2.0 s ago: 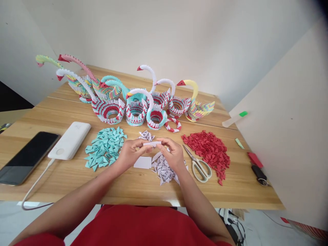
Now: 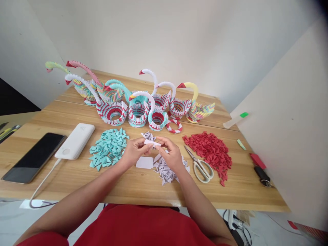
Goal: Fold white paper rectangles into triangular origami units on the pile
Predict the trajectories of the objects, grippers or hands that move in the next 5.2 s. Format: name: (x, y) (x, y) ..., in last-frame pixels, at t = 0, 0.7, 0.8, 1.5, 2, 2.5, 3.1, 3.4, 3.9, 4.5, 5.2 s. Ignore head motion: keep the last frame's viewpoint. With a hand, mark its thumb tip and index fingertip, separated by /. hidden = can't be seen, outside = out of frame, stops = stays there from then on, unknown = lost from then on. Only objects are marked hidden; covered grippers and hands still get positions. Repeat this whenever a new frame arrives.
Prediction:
left hand: (153, 145)/(150, 149) (152, 143)/(149, 149) (152, 143)/(149, 148) (153, 144)/(151, 146) (150, 141)/(149, 143) (151, 143)/(150, 145) (149, 141)/(150, 143) (150, 141)/(151, 146) (154, 146)/(152, 151) (154, 148)/(155, 147) (157, 150)/(159, 149)
right hand: (157, 146)/(156, 138) (156, 147)/(154, 140) (156, 147)/(154, 140) (156, 147)/(154, 140) (157, 146)/(156, 138) (157, 145)/(156, 147) (155, 147)/(155, 147) (160, 145)/(158, 139) (158, 148)/(154, 150) (156, 149)/(153, 150) (158, 146)/(155, 143)

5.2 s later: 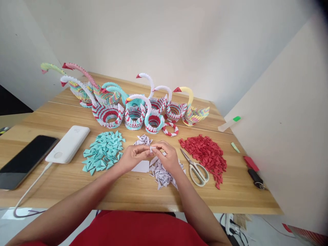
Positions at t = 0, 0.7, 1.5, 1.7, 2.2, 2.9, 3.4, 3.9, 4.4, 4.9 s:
left hand: (152, 153)/(155, 152) (152, 154)/(150, 158) (152, 156)/(147, 161) (151, 155)/(146, 160) (152, 156)/(147, 159) (151, 156)/(150, 157) (152, 157)/(151, 160) (151, 156)/(150, 158) (149, 155)/(142, 163) (149, 154)/(145, 161)
right hand: (154, 149)/(151, 146) (153, 152)/(151, 154) (155, 153)/(154, 156) (155, 153)/(154, 155) (156, 153)/(153, 155) (152, 155)/(151, 153) (153, 154)/(151, 156) (152, 154)/(151, 155) (152, 153)/(151, 153) (153, 152)/(153, 154)

